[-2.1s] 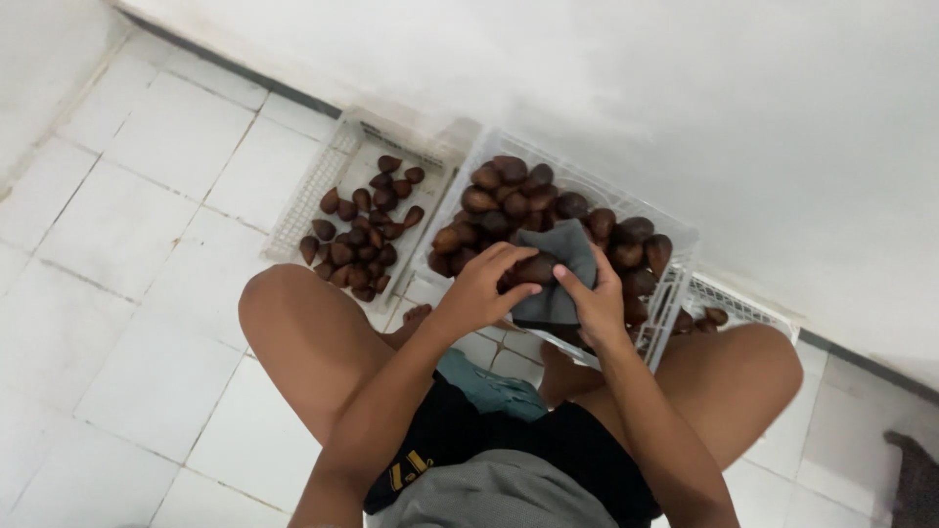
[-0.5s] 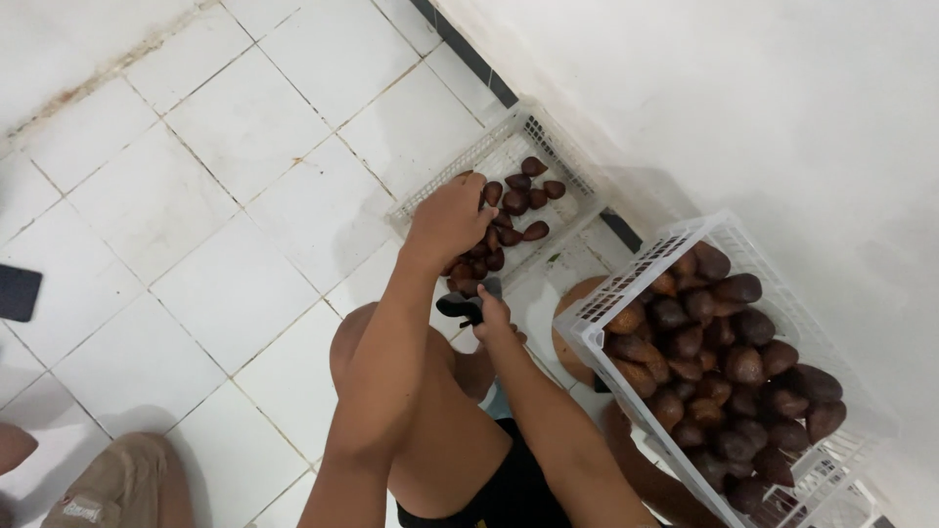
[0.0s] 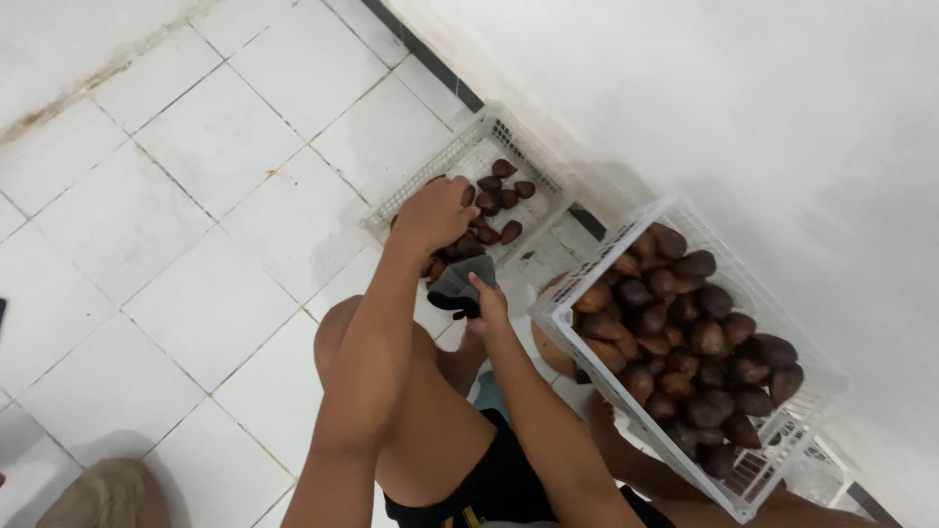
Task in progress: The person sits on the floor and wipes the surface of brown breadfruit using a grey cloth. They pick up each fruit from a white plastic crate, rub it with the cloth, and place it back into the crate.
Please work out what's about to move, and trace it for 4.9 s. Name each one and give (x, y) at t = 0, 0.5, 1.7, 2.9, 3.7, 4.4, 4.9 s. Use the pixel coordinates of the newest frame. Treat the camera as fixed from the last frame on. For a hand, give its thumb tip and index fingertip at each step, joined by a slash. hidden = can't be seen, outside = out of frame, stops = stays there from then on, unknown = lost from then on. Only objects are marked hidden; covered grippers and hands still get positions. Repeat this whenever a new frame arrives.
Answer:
grey cloth: (461, 286) (524, 267) (804, 383) (892, 414) (889, 402) (757, 386) (759, 408)
brown oval fruit: hidden hidden hidden (723, 335) (732, 356) (709, 382) (717, 405)
left hand: (475, 206)/(463, 204) (572, 220)/(557, 204) (825, 387)/(807, 348) (736, 338)/(731, 324) (733, 360)/(729, 330) (711, 384)/(678, 332) (710, 366)/(722, 357)
right hand: (466, 266)/(478, 273) (549, 259)/(572, 254) (823, 396)/(827, 380) (893, 413)/(914, 409) (902, 407)/(921, 403) (755, 392)/(760, 359) (742, 437)/(771, 384)

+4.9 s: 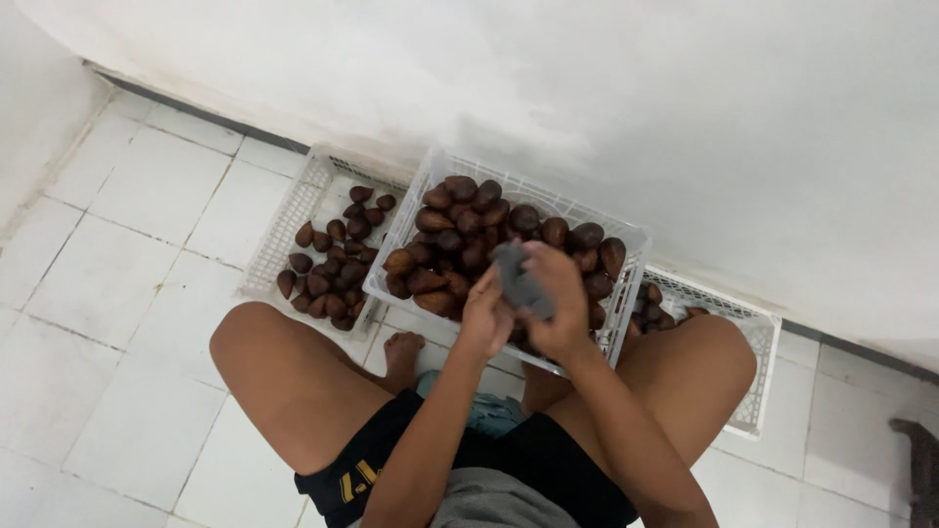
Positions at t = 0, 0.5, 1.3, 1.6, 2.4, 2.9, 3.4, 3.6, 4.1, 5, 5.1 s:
grey cloth: (521, 282) (573, 270) (517, 274) (515, 274) (546, 273) (576, 273) (547, 260) (556, 271) (567, 265) (590, 274) (587, 274)
brown oval fruit: (509, 298) (493, 282) (492, 277) (508, 295) (537, 305) (509, 274) (538, 296) (519, 281) (555, 286) stops
left hand: (503, 269)/(514, 258) (461, 252)/(491, 264) (471, 254)/(494, 263) (486, 274)/(512, 291) (524, 273)/(531, 298) (535, 267)/(512, 261) (527, 271)/(540, 277) (504, 266)/(513, 261) (546, 273)/(551, 256) (561, 294)/(540, 259) (561, 293)/(541, 262)
right hand: (513, 311)/(527, 258) (582, 292)/(597, 268) (518, 301)/(529, 238) (516, 280)/(514, 270) (553, 288)/(536, 278) (599, 265)/(595, 250) (557, 269)/(551, 250) (556, 283)/(558, 245) (589, 252)/(569, 247) (605, 260)/(589, 258) (592, 272)/(591, 266)

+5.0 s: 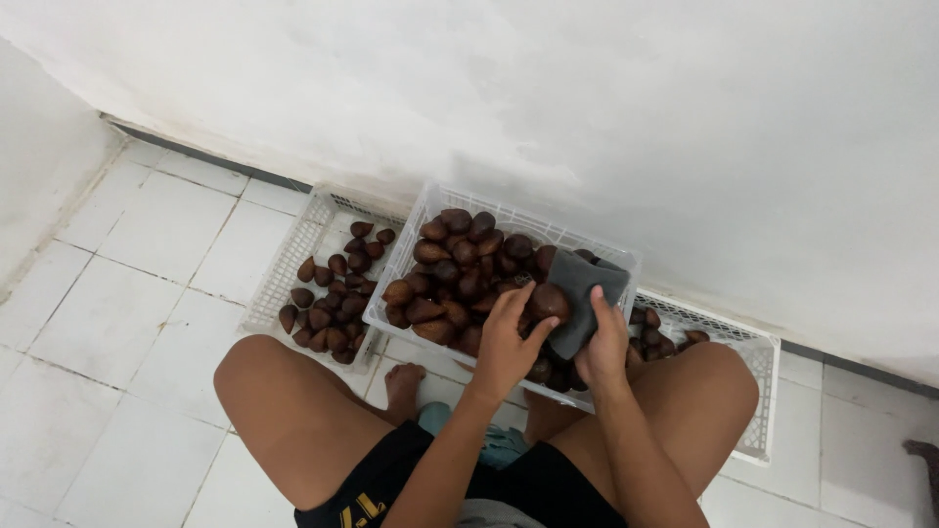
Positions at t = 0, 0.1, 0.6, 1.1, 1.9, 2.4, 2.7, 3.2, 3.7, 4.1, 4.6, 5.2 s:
grey cloth: (584, 298) (581, 298) (534, 307) (564, 308) (578, 305) (552, 317) (537, 313) (557, 319) (558, 305) (555, 303) (538, 316) (530, 309)
brown oval fruit: (549, 304) (546, 305) (511, 316) (538, 303) (549, 302) (527, 323) (512, 317) (546, 316) (527, 301) (531, 318) (523, 331) (510, 319)
left hand: (556, 317)/(535, 285) (556, 317)/(536, 287) (534, 316)/(524, 290) (542, 320)/(522, 290) (524, 311)/(534, 292) (515, 301)/(532, 313) (533, 319)/(535, 299) (548, 320)/(536, 295) (538, 307)/(520, 280) (544, 328)/(532, 297) (539, 334)/(533, 308) (524, 328)/(518, 301)
right hand: (598, 284)/(582, 283) (586, 296)/(585, 291) (513, 330)/(527, 282) (562, 292)/(559, 287) (570, 288)/(572, 281) (523, 327)/(547, 292) (524, 330)/(531, 285) (574, 276)/(542, 287) (568, 287)/(564, 288) (551, 306)/(548, 284) (524, 328)/(532, 289) (525, 329)/(530, 283)

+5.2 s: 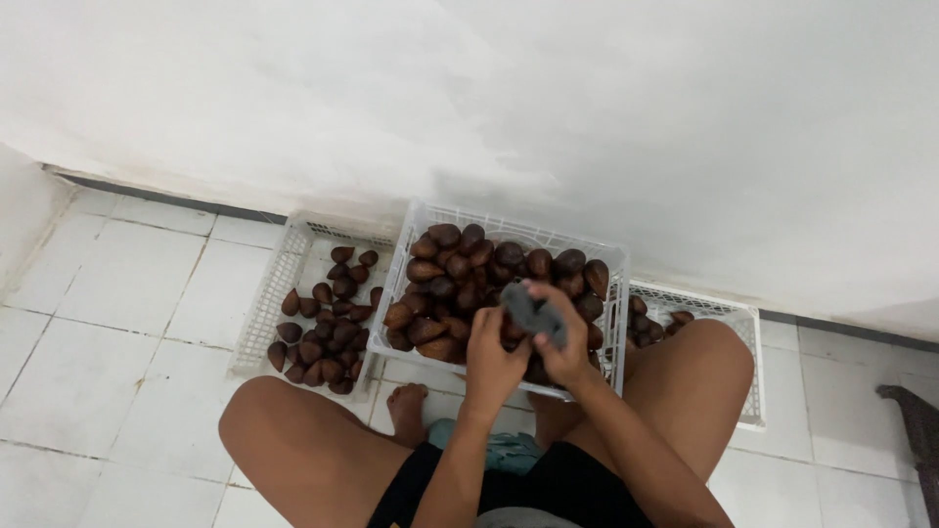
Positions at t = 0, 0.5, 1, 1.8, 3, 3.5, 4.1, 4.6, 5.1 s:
grey cloth: (534, 315) (536, 309) (548, 303) (578, 322) (549, 319) (545, 320) (562, 316) (561, 320) (550, 315)
brown oval fruit: (515, 327) (520, 321) (533, 328) (565, 335) (531, 335) (518, 335) (539, 316) (541, 325) (534, 329)
left hand: (529, 335)/(519, 308) (538, 334)/(517, 304) (549, 337)/(544, 311) (572, 348)/(582, 321) (557, 348)/(520, 300) (529, 319)/(508, 312) (558, 330)/(529, 312) (558, 338)/(534, 317) (551, 340)/(530, 312)
right hand: (533, 335)/(529, 290) (538, 279)/(535, 289) (551, 296)/(533, 299) (579, 298)/(564, 301) (545, 320)/(538, 299) (538, 326)/(528, 303) (580, 294)/(558, 295) (567, 281)/(551, 290) (549, 287)/(541, 299)

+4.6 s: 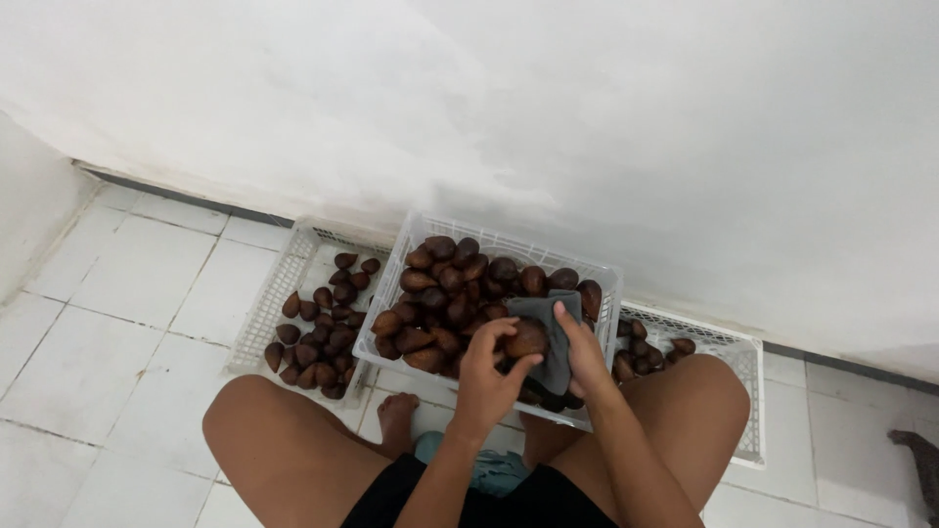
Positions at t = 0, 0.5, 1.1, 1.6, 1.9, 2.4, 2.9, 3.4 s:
grey cloth: (549, 337) (538, 332) (531, 334) (532, 345) (546, 342) (542, 356) (554, 338) (536, 349)
left hand: (540, 354)/(517, 332) (533, 356)/(514, 327) (522, 354)/(504, 324) (527, 356)/(514, 317) (539, 358)/(522, 316) (551, 347)/(537, 315) (541, 350)/(524, 312) (530, 350)/(508, 310)
right hand: (555, 299)/(541, 306) (536, 303)/(531, 315) (531, 314)/(518, 319) (545, 312)/(521, 316) (561, 310)/(540, 312) (556, 307)/(528, 317) (569, 318)/(551, 320) (537, 307)/(529, 315)

